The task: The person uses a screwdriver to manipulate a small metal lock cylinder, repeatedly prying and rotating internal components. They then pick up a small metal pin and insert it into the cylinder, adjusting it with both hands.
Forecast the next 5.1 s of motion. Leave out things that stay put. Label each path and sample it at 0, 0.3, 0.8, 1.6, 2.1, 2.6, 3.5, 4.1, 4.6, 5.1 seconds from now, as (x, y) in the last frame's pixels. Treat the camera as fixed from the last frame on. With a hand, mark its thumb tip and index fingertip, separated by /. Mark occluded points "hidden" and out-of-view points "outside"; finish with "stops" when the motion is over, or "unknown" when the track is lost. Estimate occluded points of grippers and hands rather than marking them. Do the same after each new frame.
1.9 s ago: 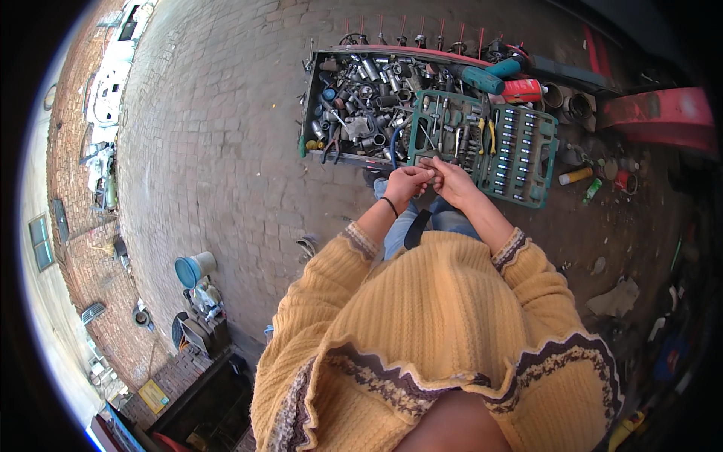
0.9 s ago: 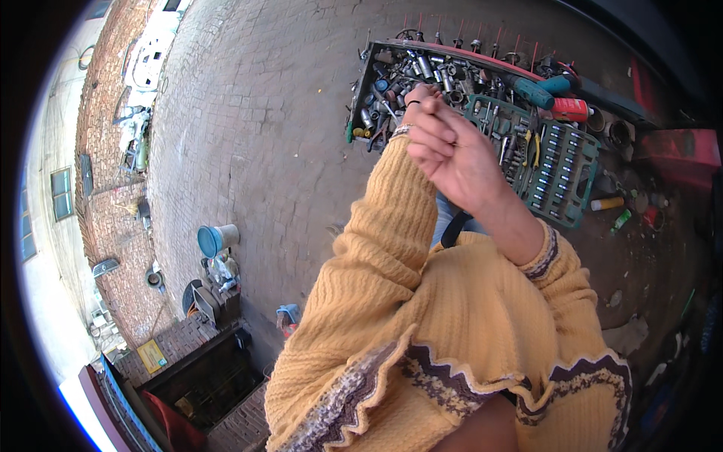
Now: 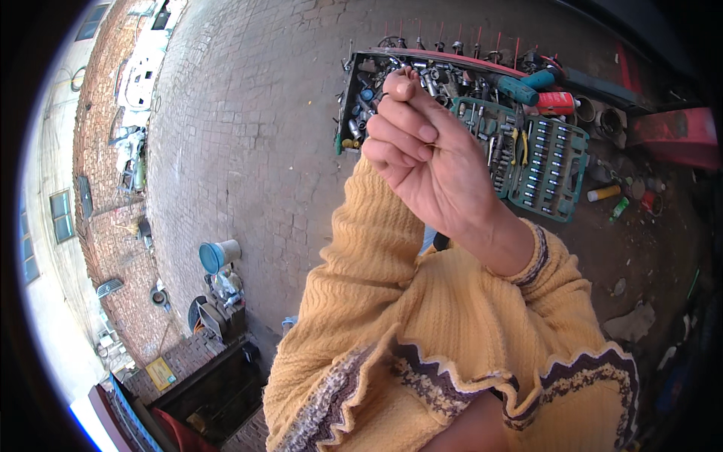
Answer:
small metal lock cylinder: hidden hidden hidden (500, 176) (496, 175) (499, 181) (481, 181) (481, 188) (479, 202) (464, 202)
left hand: (402, 68)/(405, 66) (393, 59)/(395, 56) (407, 46)/(412, 46) (494, 180)/(496, 172) (488, 176)/(494, 169) (491, 183)/(496, 172) (471, 183)/(472, 176) (475, 191)/(476, 179) (474, 202)/(478, 200) (458, 199)/(461, 202)
right hand: (414, 82)/(406, 87) (447, 43)/(440, 45) (426, 91)/(415, 97) (535, 163)/(522, 170) (541, 177)/(528, 186) (540, 185)/(526, 194) (490, 191)/(494, 170) (487, 188)/(482, 186) (480, 205)/(473, 205) (464, 207)/(460, 206)

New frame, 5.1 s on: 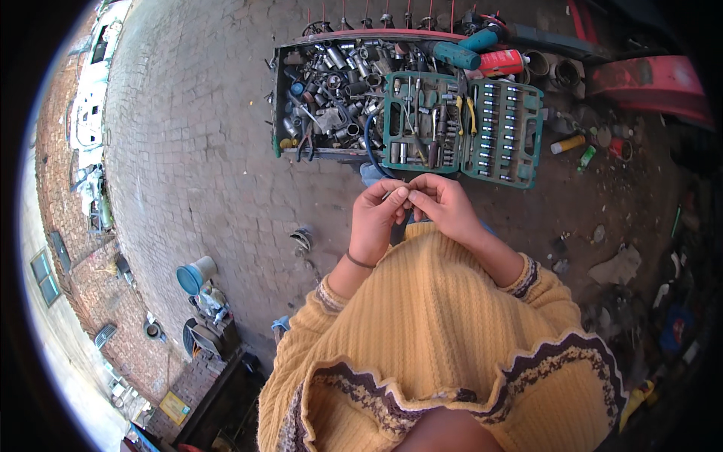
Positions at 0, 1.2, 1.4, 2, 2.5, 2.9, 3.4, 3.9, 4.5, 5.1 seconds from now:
small metal lock cylinder: (408, 190) (342, 174) (342, 172) (374, 160) (401, 163) (405, 170) (409, 173) (419, 182) (418, 177) (416, 177)
left hand: (400, 188)/(404, 190) (334, 176)/(339, 174) (335, 175)/(340, 173) (369, 161)/(372, 158) (393, 165)/(395, 158) (396, 166)/(402, 164) (394, 171)/(400, 169) (411, 182)/(417, 178) (410, 181)/(413, 179) (408, 179)/(410, 175)
right hand: (408, 195)/(405, 194) (409, 142)/(414, 138) (409, 141)/(413, 139) (403, 150)/(404, 151) (407, 169)/(412, 168) (414, 179)/(420, 174) (424, 171)/(424, 167) (422, 192)/(432, 175) (424, 176)/(435, 164) (420, 184)/(437, 177)

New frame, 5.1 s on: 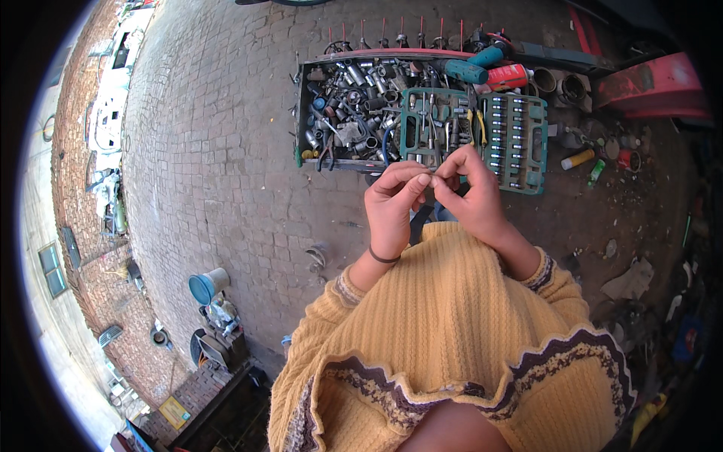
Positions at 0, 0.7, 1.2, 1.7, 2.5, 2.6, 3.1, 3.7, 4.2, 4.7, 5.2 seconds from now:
small metal lock cylinder: (430, 175) (423, 173) (431, 177) (437, 188) (412, 163) (403, 160) (392, 172) (386, 178) (364, 174) (366, 172) (372, 174)
left hand: (423, 177)/(425, 174) (416, 172)/(423, 169) (423, 177)/(432, 175) (430, 187)/(436, 185) (408, 163)/(415, 161) (397, 160)/(405, 157) (384, 174)/(392, 170) (379, 180)/(386, 177) (357, 176)/(364, 169) (359, 174)/(366, 168) (367, 176)/(375, 172)
right hand: (433, 181)/(449, 174) (429, 181)/(424, 181) (434, 181)/(432, 182) (444, 187)/(436, 191) (431, 175)/(428, 177) (431, 177)/(428, 179) (426, 190)/(421, 193) (418, 192)/(411, 192) (420, 188)/(415, 191) (452, 150)/(451, 145) (447, 139)/(447, 138)

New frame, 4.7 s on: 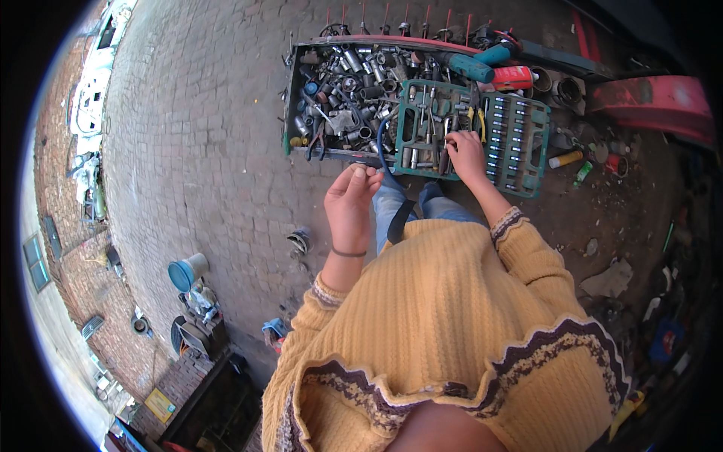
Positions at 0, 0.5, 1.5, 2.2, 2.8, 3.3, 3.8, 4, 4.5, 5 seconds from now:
small metal lock cylinder: (365, 168) (372, 172) (432, 182) (439, 190) (436, 182) (436, 194) (436, 191) (439, 196) (443, 202) (446, 207)
small metal pin: hidden (445, 131) (436, 181) (438, 179) (439, 177) hidden hidden hidden (448, 201) (449, 196)
left hand: (357, 170)/(365, 164) (367, 173)/(375, 169) (426, 182)/(433, 176) (434, 188)/(423, 181) (432, 183)/(436, 181) (430, 195)/(434, 195) (428, 198)/(432, 192) (430, 202)/(438, 195) (436, 201)/(439, 199) (442, 210)/(444, 208)
right hand: (449, 146)/(448, 141) (445, 134)/(445, 133) (438, 186)/(439, 179) (445, 187)/(441, 183) (444, 183)/(441, 169) (454, 195)/(446, 187) (442, 195)/(447, 200) (446, 198)/(445, 203) (456, 205)/(457, 193) (464, 210)/(460, 202)

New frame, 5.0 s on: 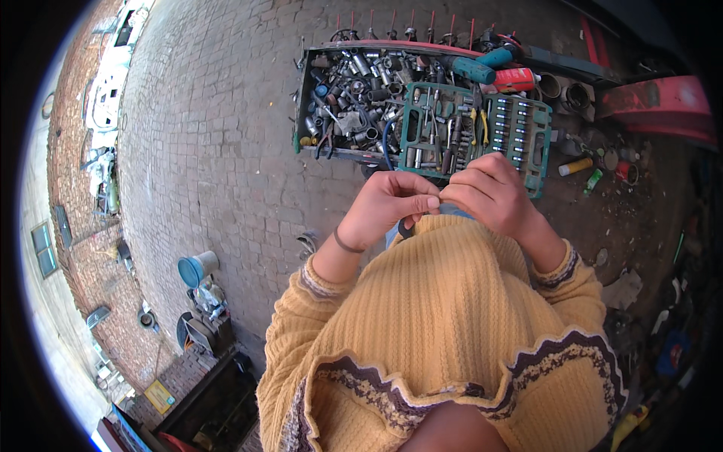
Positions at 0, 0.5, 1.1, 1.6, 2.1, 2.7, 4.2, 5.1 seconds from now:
small metal lock cylinder: (439, 198) (440, 182) (439, 188) (433, 187) (432, 183) (425, 180) (434, 183) (374, 164)
left hand: (435, 200)/(438, 199) (430, 192)/(431, 182) (423, 200)/(431, 184) (427, 189)/(430, 189) (425, 190)/(425, 182) (418, 180)/(423, 179) (427, 183)/(428, 181) (367, 165)/(372, 160)
right hand: (457, 201)/(452, 191) (451, 183)/(455, 177) (446, 188)/(438, 197) (454, 193)/(444, 184) (440, 183)/(443, 177) (451, 185)/(445, 164) (448, 183)/(454, 184) (475, 149)/(473, 143)

